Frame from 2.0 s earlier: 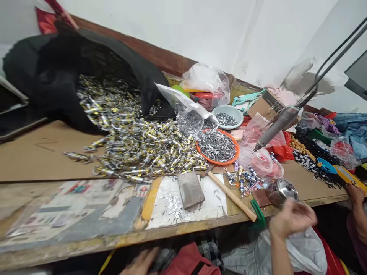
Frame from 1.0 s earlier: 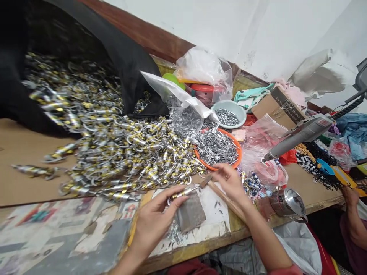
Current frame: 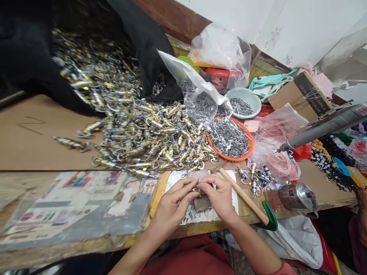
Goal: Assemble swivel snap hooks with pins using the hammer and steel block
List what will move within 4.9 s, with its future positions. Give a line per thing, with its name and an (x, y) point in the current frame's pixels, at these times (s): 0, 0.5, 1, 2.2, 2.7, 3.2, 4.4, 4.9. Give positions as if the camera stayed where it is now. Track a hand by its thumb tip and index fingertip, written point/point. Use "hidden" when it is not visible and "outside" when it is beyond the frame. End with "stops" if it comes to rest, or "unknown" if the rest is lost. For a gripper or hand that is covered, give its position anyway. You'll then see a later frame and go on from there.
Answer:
steel block: (201, 199) (201, 199) (201, 199) (201, 199) (201, 187) (203, 189) stops
silver and gold swivel snap hook: (196, 188) (198, 193) (194, 197) (187, 207) (194, 203) stops
left hand: (195, 191)/(203, 183) (193, 193)/(196, 189) (192, 200)/(196, 197) (187, 205)/(184, 179) (194, 199)/(188, 171) (198, 198)/(190, 171) (197, 204)/(195, 196) (195, 200)/(188, 189)
right hand: (198, 183)/(196, 187) (201, 200)/(198, 190) (205, 212)/(193, 211) (192, 219)/(186, 210) (203, 208)/(200, 189) (243, 156)/(235, 151) (234, 122)/(237, 113) (236, 140)/(232, 140)

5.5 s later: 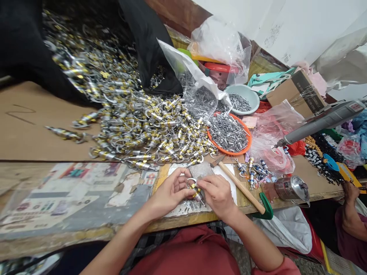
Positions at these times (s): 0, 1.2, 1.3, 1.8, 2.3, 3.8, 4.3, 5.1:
wooden-handled hammer: (239, 185) (234, 196) (235, 197) (232, 188) (242, 182) stops
silver and gold swivel snap hook: (196, 190) (196, 191) (196, 192) (197, 191) (201, 193) (200, 199) (196, 206) (198, 199)
left hand: (197, 190)/(189, 179) (197, 190)/(190, 177) (198, 190)/(190, 177) (198, 189)/(191, 176) (199, 193)/(197, 193) (200, 201)/(200, 194) (197, 198)/(197, 199) (198, 194)/(191, 170)
right hand: (204, 183)/(194, 185) (234, 203)/(228, 187) (237, 206)/(228, 192) (231, 193)/(227, 177) (235, 193)/(226, 188) (208, 204)/(201, 202) (206, 212)/(196, 212) (233, 182)/(229, 169)

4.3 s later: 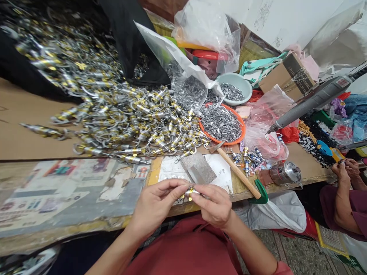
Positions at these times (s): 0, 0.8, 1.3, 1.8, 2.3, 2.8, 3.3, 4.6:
wooden-handled hammer: (236, 170) (236, 170) (236, 170) (236, 170) (236, 170) (237, 170) (228, 196) (234, 179)
silver and gold swivel snap hook: (189, 193) (192, 188) (192, 186) (192, 184) (189, 183) (192, 185) (192, 185) (196, 179)
left hand: (189, 186)/(190, 188) (191, 182)/(184, 161) (191, 180)/(185, 157) (192, 180)/(186, 157) (191, 180)/(187, 158) (191, 181)/(186, 158) (191, 181)/(186, 157) (191, 178)/(195, 173)
right hand: (200, 199)/(189, 199) (228, 172)/(224, 159) (228, 173)/(221, 171) (221, 170)/(211, 170) (198, 188)/(188, 183) (233, 171)/(233, 164) (233, 200)/(222, 186) (227, 130)/(224, 131)

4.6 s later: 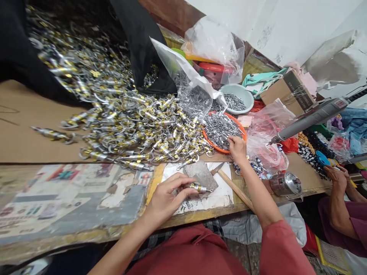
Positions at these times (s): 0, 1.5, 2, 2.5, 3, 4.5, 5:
wooden-handled hammer: (235, 189) (235, 189) (235, 189) (235, 189) (235, 189) (232, 196) (234, 179)
silver and gold swivel snap hook: (199, 188) (193, 192) (191, 189) (193, 192) (193, 190) (194, 190) (64, 176)
left hand: (194, 187)/(198, 182) (191, 192)/(193, 199) (194, 194)/(186, 170) (192, 194)/(190, 168) (193, 191)/(190, 164) (195, 192)/(190, 163) (85, 173)/(51, 166)
right hand: (230, 139)/(226, 140) (204, 207)/(197, 204) (198, 194)/(196, 194) (223, 132)/(225, 129) (199, 184)/(197, 186) (226, 198)/(214, 183) (224, 167)/(221, 160)

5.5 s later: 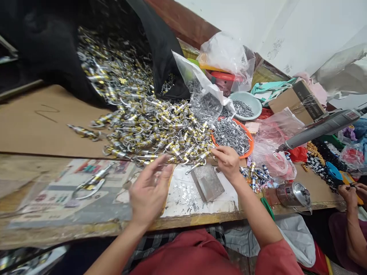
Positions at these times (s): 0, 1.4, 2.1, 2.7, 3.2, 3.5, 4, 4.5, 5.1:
silver and gold swivel snap hook: (205, 155) (199, 184) (208, 191) (201, 197) (201, 195) (202, 198) (201, 196) stops
right hand: (216, 153)/(208, 153) (211, 184)/(201, 191) (214, 200)/(204, 199) (208, 201)/(204, 199) (227, 164)/(222, 167) (236, 148)/(230, 147) (240, 142)/(236, 142) (210, 191)/(199, 190) (202, 191)/(194, 191)

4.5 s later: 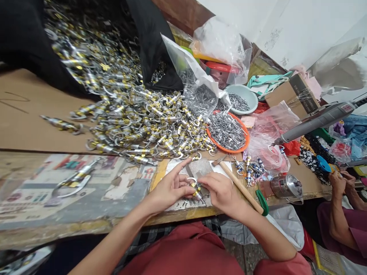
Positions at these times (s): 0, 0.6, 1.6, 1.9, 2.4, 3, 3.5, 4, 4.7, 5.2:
wooden-handled hammer: (239, 185) (239, 185) (239, 197) (233, 204) (240, 190) stops
left hand: (198, 187)/(191, 159) (198, 188)/(191, 159) (198, 188)/(190, 159) (198, 189)/(190, 159) (196, 188)/(194, 189) (197, 188)/(197, 177) (199, 191)/(204, 185) (200, 192)/(200, 193) (196, 189)/(190, 166) (198, 186)/(192, 160)
right hand: (205, 185)/(194, 184) (197, 185)/(189, 186) (235, 202)/(231, 187) (227, 201)/(220, 187) (234, 157)/(229, 154) (221, 152)/(217, 153) (210, 189)/(200, 193) (212, 201)/(200, 200) (206, 184)/(201, 184) (231, 141)/(224, 137)

